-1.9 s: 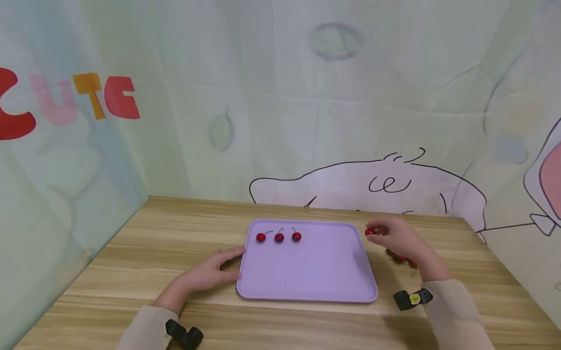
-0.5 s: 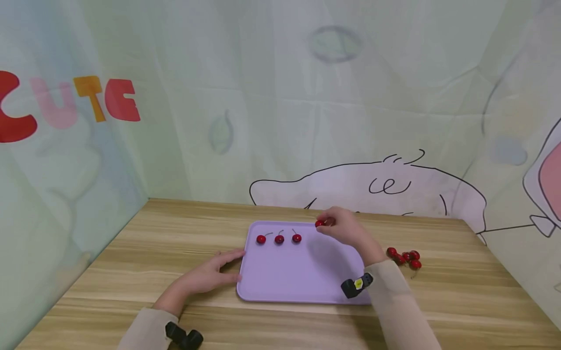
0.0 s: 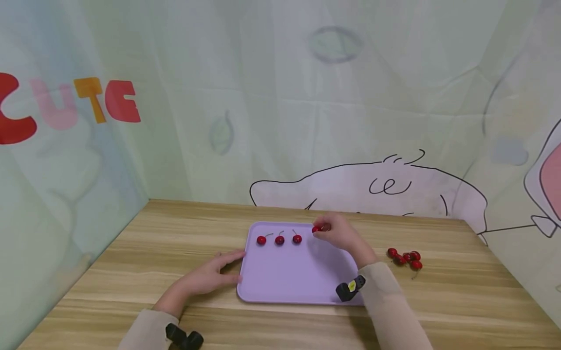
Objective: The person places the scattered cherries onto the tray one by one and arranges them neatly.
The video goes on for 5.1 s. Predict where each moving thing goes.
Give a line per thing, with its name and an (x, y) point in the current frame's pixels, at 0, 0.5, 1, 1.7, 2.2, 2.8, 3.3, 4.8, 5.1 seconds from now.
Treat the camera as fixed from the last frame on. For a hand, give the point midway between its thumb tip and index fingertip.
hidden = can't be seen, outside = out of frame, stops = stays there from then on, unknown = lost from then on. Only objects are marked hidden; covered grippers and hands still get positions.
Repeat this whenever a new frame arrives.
red cherry: (316, 229) (313, 235) (312, 238) stops
right hand: (303, 230) (301, 235) (300, 238) (300, 240) (300, 240) (313, 232) (340, 226) (390, 248) (388, 253)

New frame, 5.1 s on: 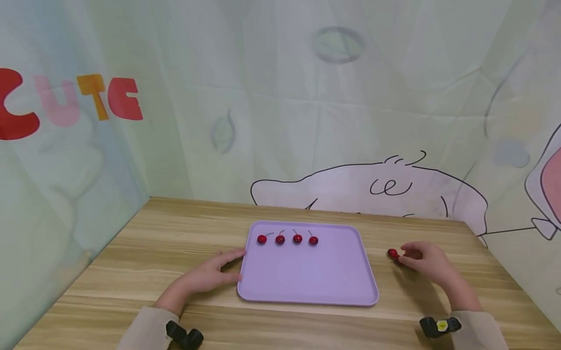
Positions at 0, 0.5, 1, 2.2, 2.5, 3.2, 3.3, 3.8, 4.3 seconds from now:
dark red cherry: (399, 259) (399, 258) (397, 259) (398, 258) (397, 255) (386, 242) (382, 240) (364, 231) (347, 229)
right hand: (388, 253) (383, 258) (381, 262) (383, 261) (383, 256) (370, 242) (366, 240) (349, 232) (334, 230)

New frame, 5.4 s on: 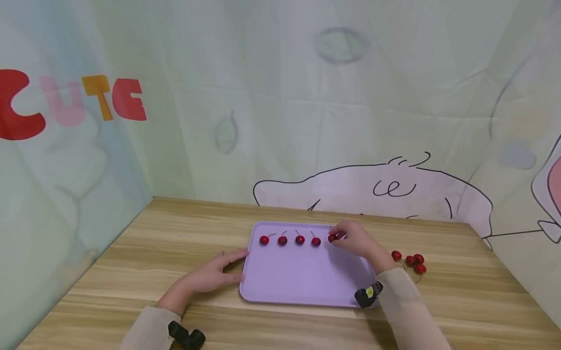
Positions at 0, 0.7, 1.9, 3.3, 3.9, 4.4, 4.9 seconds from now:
right hand: (320, 237) (317, 242) (318, 241) (366, 233) (380, 243) (380, 249) (379, 253)

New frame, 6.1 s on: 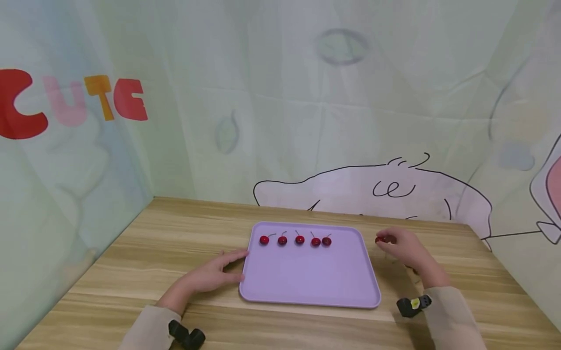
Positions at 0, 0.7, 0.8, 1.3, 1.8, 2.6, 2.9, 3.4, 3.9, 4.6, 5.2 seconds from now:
red cherry: (380, 240) (353, 236) (350, 236) (342, 240) stops
right hand: (364, 239) (338, 235) (336, 235) (328, 237) (327, 239) (327, 240) (337, 232) (370, 229) (398, 249) (407, 263) (404, 264)

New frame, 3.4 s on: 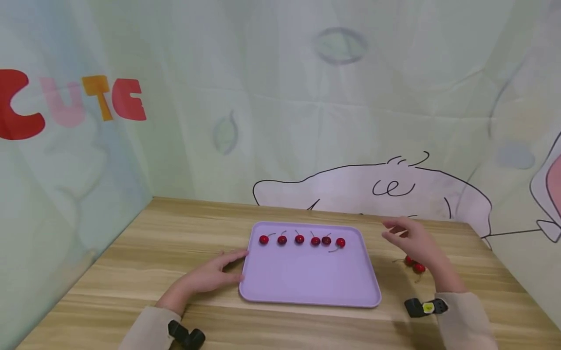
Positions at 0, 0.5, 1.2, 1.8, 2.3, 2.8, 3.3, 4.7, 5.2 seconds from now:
red cherry: (419, 267) (419, 267) (419, 268) (418, 267) (419, 264) (390, 244) (335, 234) (262, 263) (262, 266)
right hand: (370, 228) (398, 248) (407, 262) (404, 263) (405, 261) (375, 243) (322, 233) (251, 262) (251, 265)

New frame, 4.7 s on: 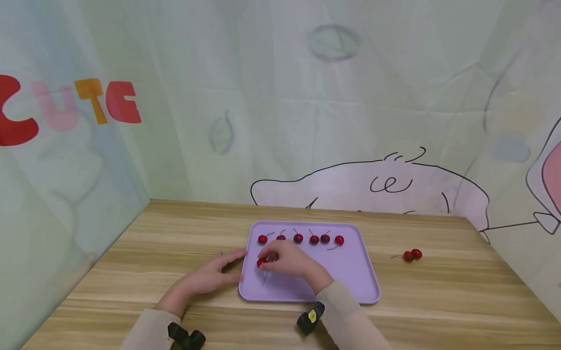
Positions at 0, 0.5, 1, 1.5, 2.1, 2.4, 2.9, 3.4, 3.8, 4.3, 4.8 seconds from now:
right hand: (250, 262) (250, 266) (250, 266) (253, 260) (300, 237) (332, 228) (374, 229) (389, 239) (393, 248) (390, 253) (386, 255)

